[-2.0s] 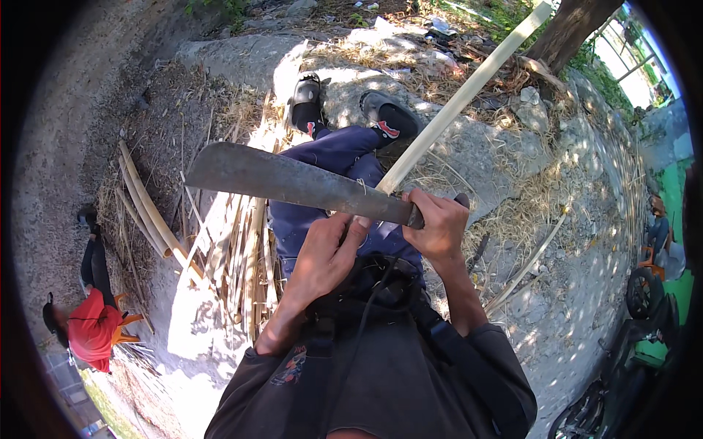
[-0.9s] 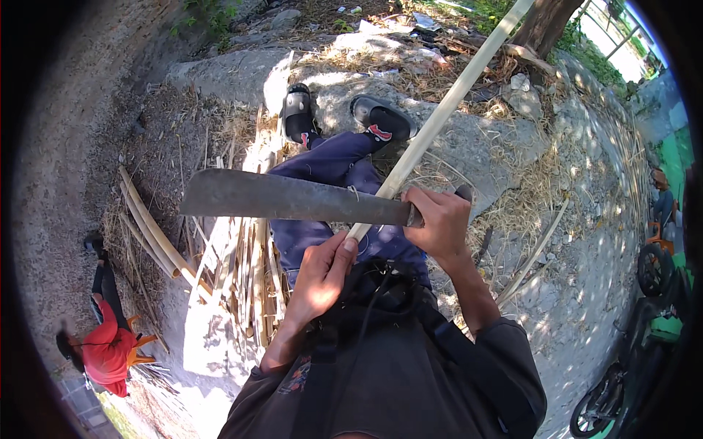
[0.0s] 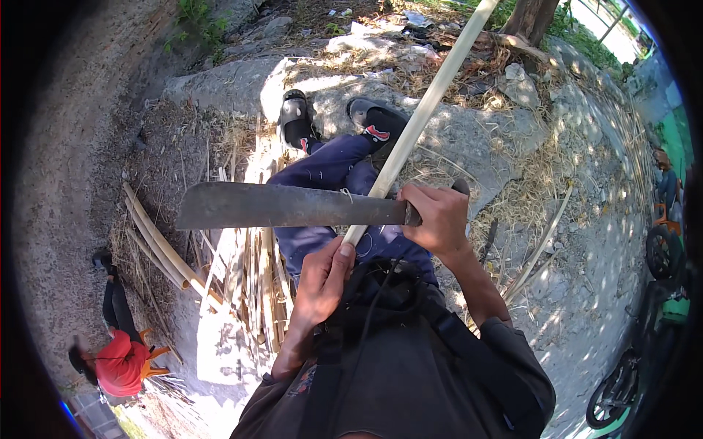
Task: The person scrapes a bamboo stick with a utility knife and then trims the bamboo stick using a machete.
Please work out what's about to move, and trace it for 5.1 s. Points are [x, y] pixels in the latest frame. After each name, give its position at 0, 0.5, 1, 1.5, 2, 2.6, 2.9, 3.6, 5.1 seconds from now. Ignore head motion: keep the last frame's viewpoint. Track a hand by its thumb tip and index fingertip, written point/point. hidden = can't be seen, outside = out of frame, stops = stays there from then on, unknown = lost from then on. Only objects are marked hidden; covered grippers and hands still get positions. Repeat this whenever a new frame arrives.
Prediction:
machete with dark handle: [321, 207] [331, 143] [332, 181] [349, 143] [351, 115] [408, 60] [414, 62] [495, 73] [489, 75]
long pale bamboo stick: [417, 124] [413, 132] [414, 127] [400, 136] [380, 138] [367, 163] [370, 168] [384, 176] [353, 203]
left hand: [345, 244]/[348, 266] [343, 248]/[346, 273] [336, 257]/[336, 281] [317, 265]/[318, 288] [305, 274]/[307, 294] [299, 281]/[300, 298] [301, 281]/[299, 291] [313, 264]/[305, 279] [373, 199]/[356, 212]
right hand: [407, 210]/[409, 191] [414, 195]/[419, 181] [416, 190]/[420, 179] [428, 165]/[431, 154] [423, 140]/[426, 127] [454, 103]/[460, 96] [436, 120]/[443, 116] [445, 101]/[440, 106] [427, 115]/[420, 124]

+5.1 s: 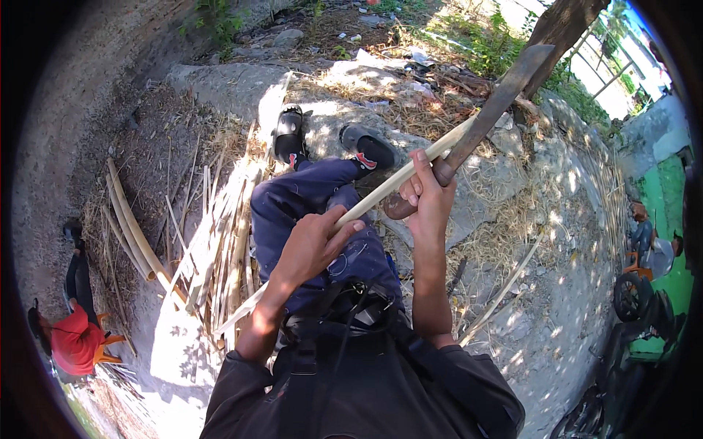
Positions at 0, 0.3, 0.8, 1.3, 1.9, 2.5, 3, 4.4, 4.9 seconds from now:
machete with dark handle: [481, 124] [434, 125] [341, 183] [486, 154] [458, 154] [448, 144] [335, 202] [382, 159] [391, 153]
long pale bamboo stick: [341, 222] [347, 220] [338, 225] [294, 247] [307, 256] [309, 256] [324, 249] [329, 255] [321, 259]
left hand: [360, 220]/[341, 231] [349, 223]/[341, 245] [337, 225]/[333, 250] [295, 243]/[293, 265] [301, 237]/[300, 273] [303, 236]/[303, 274] [324, 241]/[320, 270] [332, 260]/[329, 266] [325, 265]/[325, 275]
right hand: [421, 152]/[413, 159] [408, 166]/[410, 181] [407, 199]/[414, 189] [469, 180]/[471, 187] [423, 200]/[430, 207] [427, 209]/[423, 214] [373, 240]/[396, 227] [412, 216]/[432, 208] [420, 207]/[441, 200]

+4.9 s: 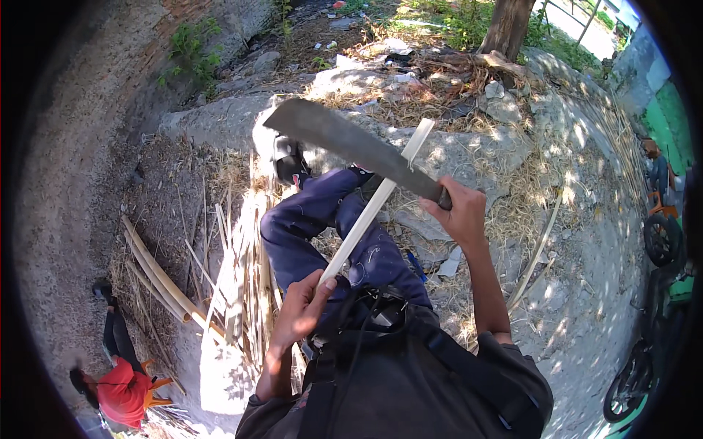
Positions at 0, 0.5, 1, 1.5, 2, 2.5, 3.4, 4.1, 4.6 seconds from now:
machete with dark handle: [376, 157] [435, 130] [333, 213] [315, 243] [334, 196] [460, 95] [350, 178] [421, 142] [455, 111]
long pale bamboo stick: [330, 274] [320, 275] [336, 269] [332, 263] [330, 270] [322, 292] [332, 275] [331, 255] [322, 231]
left hand: [333, 280]/[337, 289] [324, 278]/[324, 290] [334, 273]/[339, 288] [334, 267]/[340, 271] [334, 275]/[336, 285] [325, 292]/[320, 303] [336, 281]/[327, 292] [334, 250]/[342, 260] [354, 198]/[363, 206]
right hand: [416, 203]/[438, 192] [437, 186]/[443, 192] [382, 245]/[405, 222] [367, 262]/[391, 236] [384, 236]/[412, 213] [457, 148]/[469, 157] [395, 227]/[417, 211] [414, 201]/[413, 204] [414, 153]/[413, 165]

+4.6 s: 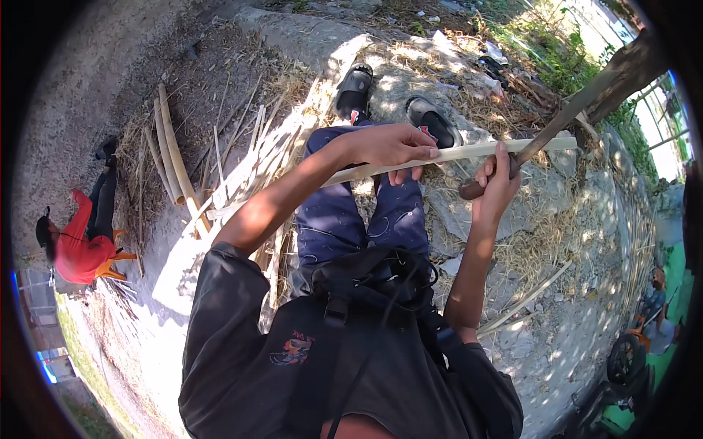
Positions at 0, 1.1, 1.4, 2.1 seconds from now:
machete with dark handle: [551, 130] [522, 138] [526, 149] [461, 250]
long pale bamboo stick: [384, 166] [374, 182] [391, 180] [341, 177]
left hand: [437, 150]/[435, 163] [425, 178]/[413, 167] [404, 183]/[389, 191] [353, 175]/[341, 193]
right hand: [502, 142]/[494, 152] [478, 147]/[464, 151] [490, 172]/[480, 175] [446, 263]/[445, 272]

